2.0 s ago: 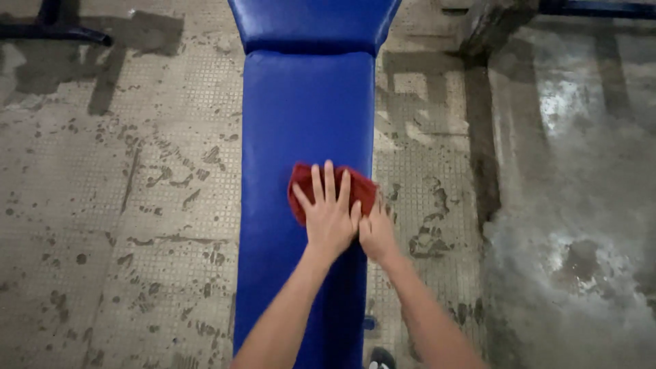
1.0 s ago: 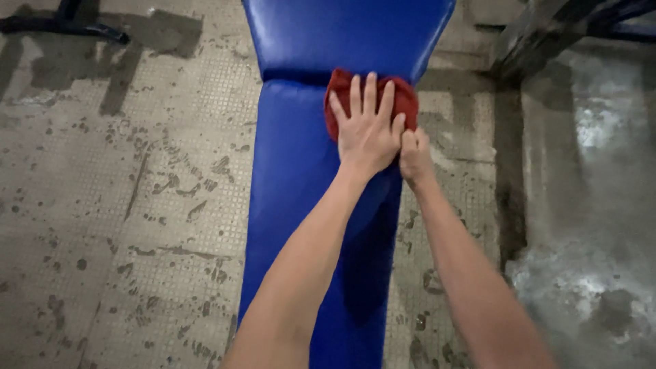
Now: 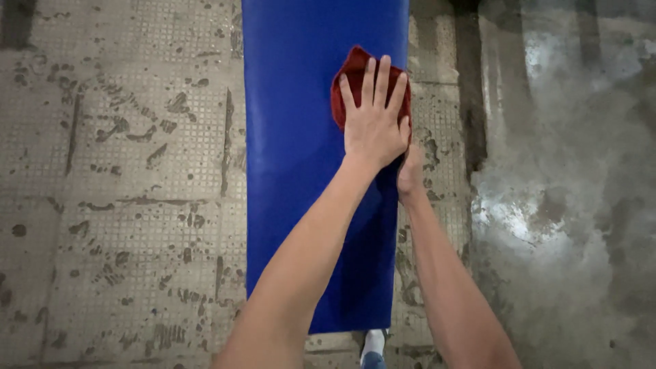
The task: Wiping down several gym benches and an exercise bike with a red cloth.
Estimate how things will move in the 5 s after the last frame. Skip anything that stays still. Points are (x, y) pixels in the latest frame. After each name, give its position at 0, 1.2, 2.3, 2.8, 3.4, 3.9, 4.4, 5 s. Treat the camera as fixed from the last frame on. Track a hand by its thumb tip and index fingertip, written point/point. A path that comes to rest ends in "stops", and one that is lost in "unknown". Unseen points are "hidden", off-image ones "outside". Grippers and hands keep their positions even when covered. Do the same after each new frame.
red cloth: (370, 93) (350, 282) (294, 255) (297, 214) (309, 254) (337, 213) (353, 242) (351, 280)
left hand: (407, 119)/(403, 72) (365, 303)/(355, 267) (275, 286)/(254, 257) (286, 239)/(264, 208) (311, 283)/(296, 246) (338, 239)/(324, 205) (373, 266)/(362, 231) (375, 298)/(365, 265)
right hand: (402, 138)/(389, 147) (381, 299)/(386, 274) (287, 292)/(300, 249) (290, 250)/(284, 213) (320, 291)/(319, 254) (347, 247)/(345, 209) (373, 267)/(373, 228) (373, 301)/(376, 264)

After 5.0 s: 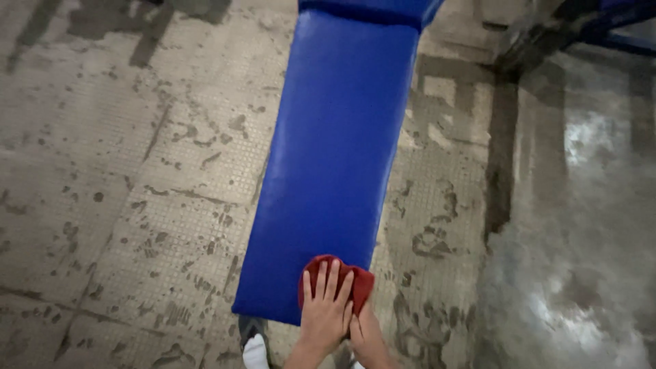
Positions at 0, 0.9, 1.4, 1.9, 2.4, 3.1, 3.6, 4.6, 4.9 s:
red cloth: (336, 284) (293, 231) (149, 181) (50, 128) outside outside outside outside outside
left hand: (352, 303)/(349, 270) (297, 251)/(269, 219) (126, 203)/(95, 165) (13, 145)/outside outside outside outside outside outside
right hand: (352, 309)/(364, 278) (322, 234)/(326, 206) (211, 182)/(215, 157) (123, 124)/(123, 103) outside outside outside outside outside

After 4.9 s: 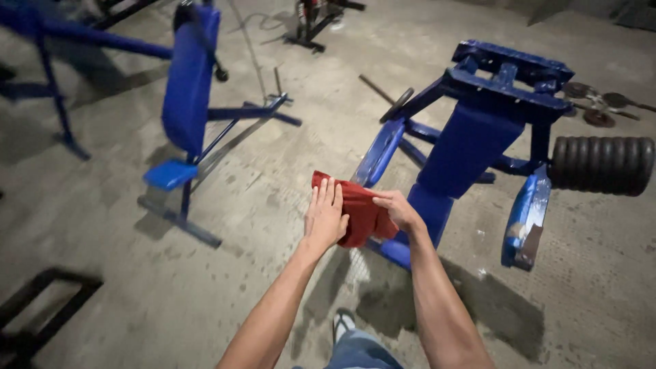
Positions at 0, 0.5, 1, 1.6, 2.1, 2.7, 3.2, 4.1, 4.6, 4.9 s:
red cloth: (354, 209) (361, 147) (370, 134) (393, 103) (353, 49) (379, 35) (407, 31) outside outside outside
left hand: (347, 219)/(337, 183) (351, 155)/(350, 123) (359, 136)/(372, 109) (381, 104)/(395, 79) (342, 51)/(352, 27) (370, 33)/(382, 13) (398, 27)/(412, 13) outside outside outside
right hand: (374, 200)/(364, 193) (380, 151)/(376, 146) (387, 137)/(385, 134) (406, 108)/(406, 107) (365, 53)/(367, 52) (392, 36)/(393, 36) (418, 32)/(420, 32) outside outside outside

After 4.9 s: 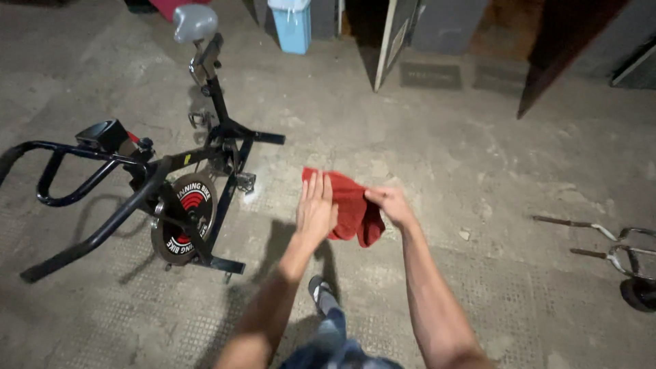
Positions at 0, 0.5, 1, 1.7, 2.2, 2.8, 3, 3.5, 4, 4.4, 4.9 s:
red cloth: (345, 207) (330, 107) (315, 41) outside (208, 32) (209, 32) (208, 35) (196, 33) (198, 30) (201, 29) (204, 51)
left hand: (336, 207)/(325, 175) (323, 116)/(313, 87) (311, 44)/(298, 19) outside (205, 25)/(184, 26) (188, 25)/(186, 40) (188, 31)/(194, 43) (180, 18)/(173, 29) (191, 17)/(191, 28) (194, 23)/(192, 30) (185, 37)/(184, 50)
right hand: (367, 194)/(366, 198) (352, 103)/(347, 102) (333, 38)/(329, 41) (236, 3)/(233, 10) (197, 13)/(198, 16) (180, 13)/(179, 14) (175, 21)/(175, 23) (171, 37)/(170, 42) (170, 31)/(169, 34) (191, 26)/(176, 29) (196, 64)/(198, 75)

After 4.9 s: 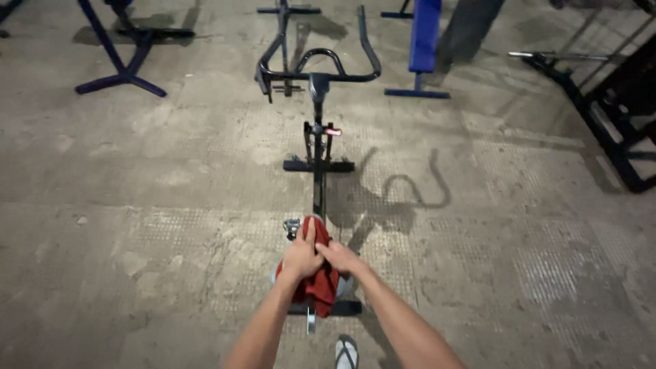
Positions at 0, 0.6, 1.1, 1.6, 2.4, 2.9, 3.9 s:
red cloth: (312, 269) (319, 263) (312, 263) (311, 267) (317, 260) (310, 265) (296, 271)
left hand: (324, 250)/(308, 218) (328, 249)/(309, 213) (322, 248)/(311, 214) (320, 259)/(308, 225) (328, 251)/(315, 217) (324, 255)/(307, 223) (314, 273)/(292, 246)
right hand: (317, 246)/(326, 255) (323, 241)/(327, 239) (317, 240)/(332, 231) (316, 253)/(325, 231) (325, 240)/(326, 242) (321, 249)/(326, 244) (303, 277)/(323, 256)

